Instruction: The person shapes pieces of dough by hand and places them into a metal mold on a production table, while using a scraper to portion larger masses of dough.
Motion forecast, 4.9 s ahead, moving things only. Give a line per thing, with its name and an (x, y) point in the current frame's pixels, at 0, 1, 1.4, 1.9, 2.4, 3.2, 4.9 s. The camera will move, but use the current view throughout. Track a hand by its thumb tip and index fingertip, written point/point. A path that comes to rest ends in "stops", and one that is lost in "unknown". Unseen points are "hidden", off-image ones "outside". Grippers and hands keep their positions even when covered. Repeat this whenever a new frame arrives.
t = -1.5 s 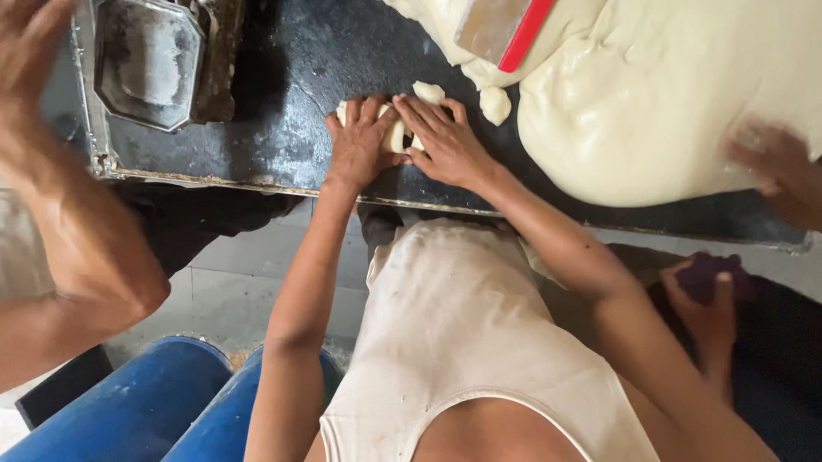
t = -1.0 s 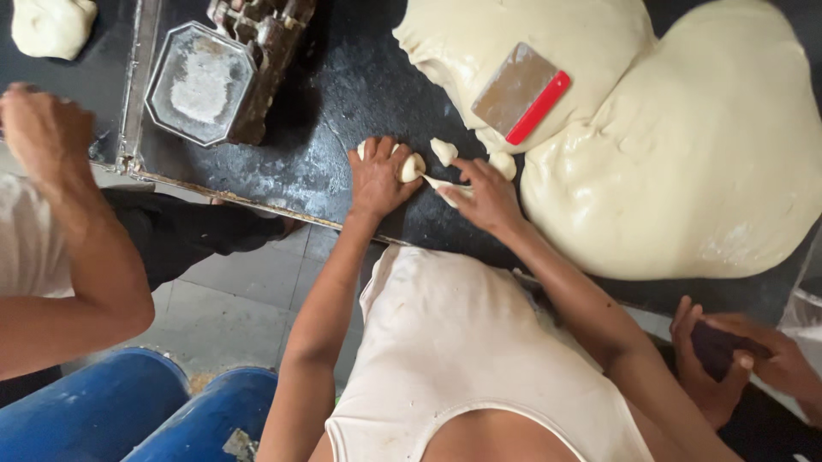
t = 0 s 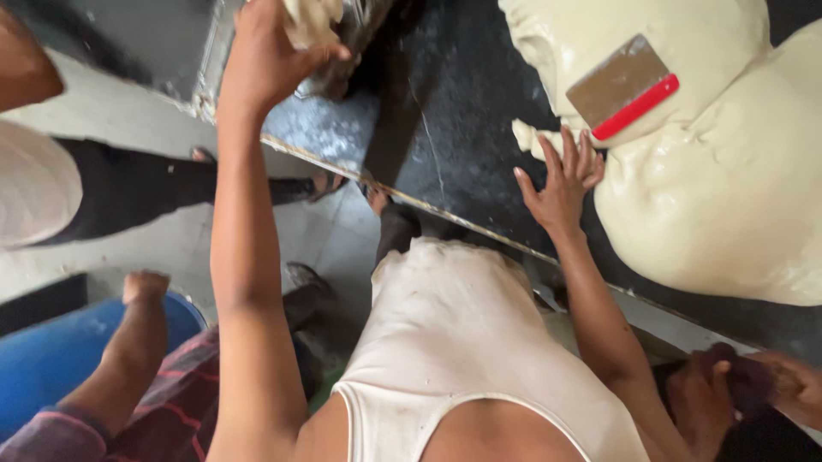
fist-sized dough portion: (308, 22) (287, 22) stops
small dough scrap: (528, 137) (528, 137) (528, 137) (544, 146) (472, 148) (437, 311) hidden
small dough scrap: (559, 144) (527, 102) (409, 100) stops
left hand: (342, 56)/(307, 4) (299, 96)/(290, 59) (245, 92)/(211, 96) (391, 122)/(358, 94) (474, 152)/(472, 115) (321, 59)/(315, 83) (627, 213)/(623, 198)
right hand: (517, 171)/(541, 137) (520, 90)/(532, 71) (421, 84)/(416, 66) (544, 166)/(554, 148) (496, 188)/(495, 162) (442, 280)/(435, 279) unknown

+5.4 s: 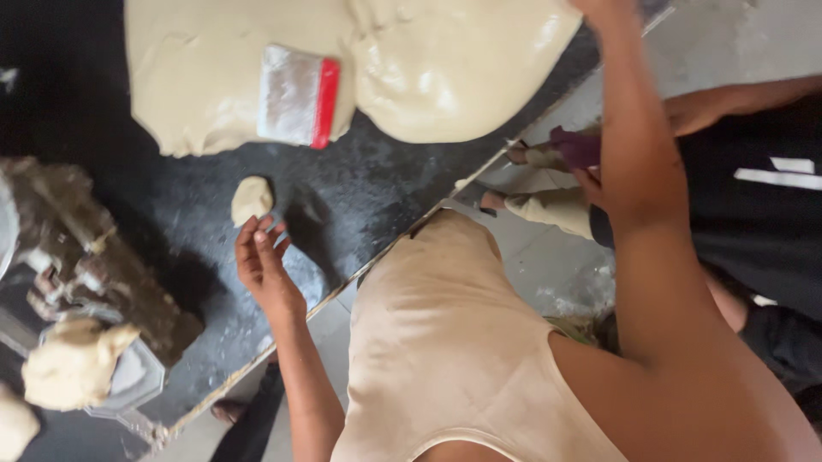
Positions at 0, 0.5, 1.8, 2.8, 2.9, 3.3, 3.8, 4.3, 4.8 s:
small dough scrap: (252, 200) (252, 200) (252, 200) (309, 294) (304, 298) (271, 370) (146, 431) (282, 345) (240, 302)
left hand: (260, 235)/(255, 219) (233, 258)/(227, 243) unknown

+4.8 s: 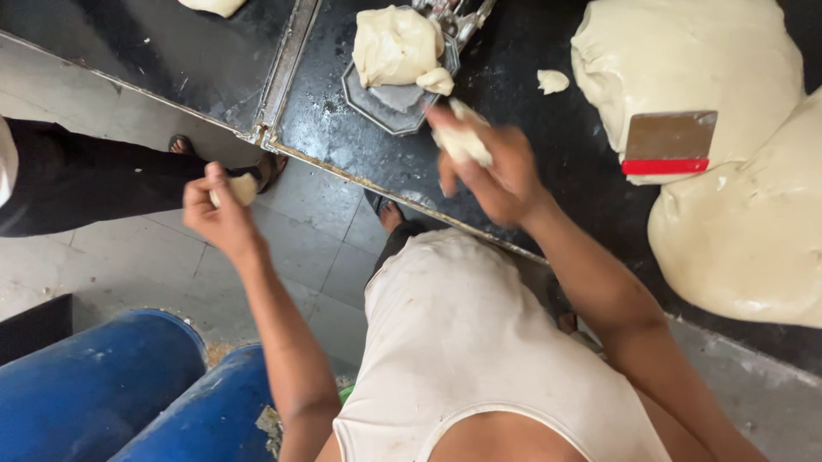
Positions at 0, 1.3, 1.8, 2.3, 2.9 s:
fist-sized dough portion: (397, 46) (397, 46) (397, 46) (397, 46) (395, 15)
small dough scrap: (462, 135) (564, 99) stops
small dough scrap: (236, 190) (569, 214) (436, 52) (436, 52) hidden
left hand: (212, 165)/(227, 189) (538, 161)/(557, 126) (483, 167)/(485, 155) (563, 152)/(567, 139) (504, 85)/(513, 53)
right hand: (442, 155)/(429, 100) (629, 230)/(635, 179) (515, 101)/(509, 84) (615, 164)/(615, 157) (606, 166)/(605, 159)

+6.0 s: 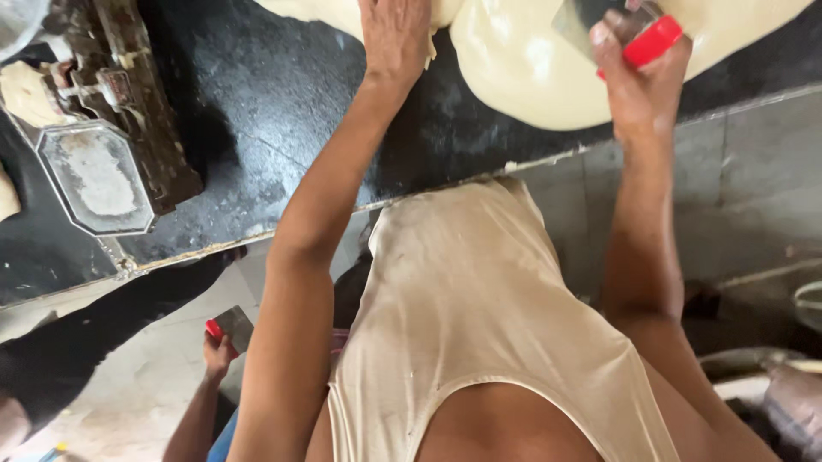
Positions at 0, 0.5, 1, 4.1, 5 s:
red-handled dough scraper: (614, 28) (598, 8) (557, 73) hidden outside
fist-sized dough portion: hidden hidden hidden (390, 75) (219, 99)
left hand: (424, 15)/outside (444, 47)/outside outside (406, 96)/(364, 44) (160, 67)/outside
right hand: (604, 30)/(615, 26) (586, 14)/outside (552, 72)/(548, 46) unknown

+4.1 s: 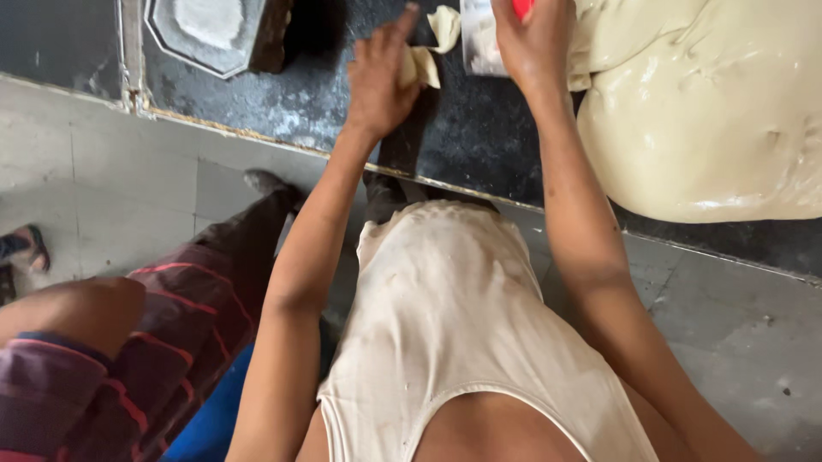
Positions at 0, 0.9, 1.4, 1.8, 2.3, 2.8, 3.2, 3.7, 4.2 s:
red-handled dough scraper: hidden (580, 49) (616, 0) stops
fist-sized dough portion: (412, 67) outside stops
small dough scrap: hidden outside outside (440, 15) (408, 26) outside outside outside hidden
small dough scrap: hidden hidden hidden hidden hidden (385, 26) (385, 26) (465, 23) (495, 58)
left hand: (415, 93)/(402, 26) outside (352, 64)/(319, 1) (440, 66)/(468, 15) (347, 89)/(332, 44) (246, 111)/(245, 92) (308, 124)/(318, 113) (458, 75)/(484, 10) (461, 103)/(480, 46)

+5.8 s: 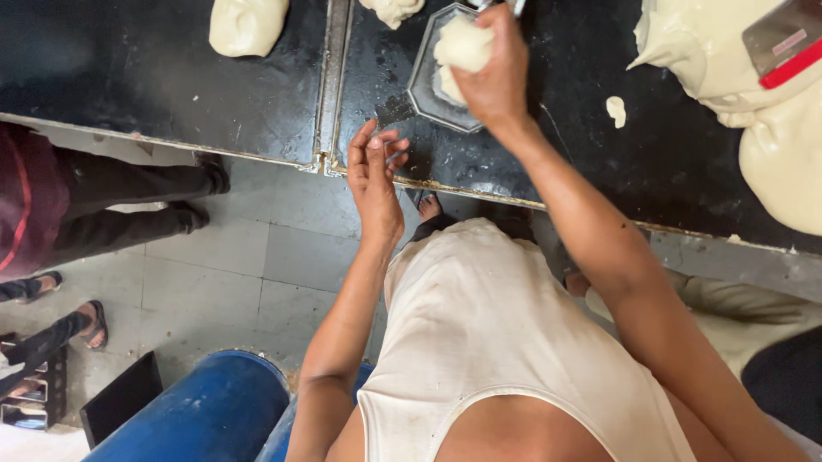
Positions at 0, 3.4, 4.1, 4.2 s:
red-handled dough scraper: (783, 41) (694, 65) (630, 45) (672, 40)
fist-sized dough portion: (464, 51) (185, 54) stops
fist-sized dough portion: hidden (617, 74) (580, 91) (569, 98)
left hand: (376, 142)/(376, 124) (595, 84)/(576, 50) (581, 135)/(577, 63) (576, 125)/(582, 70)
right hand: (456, 56)/(476, 25) (715, 28)/(709, 51) (633, 26)/(657, 8) (686, 5)/outside

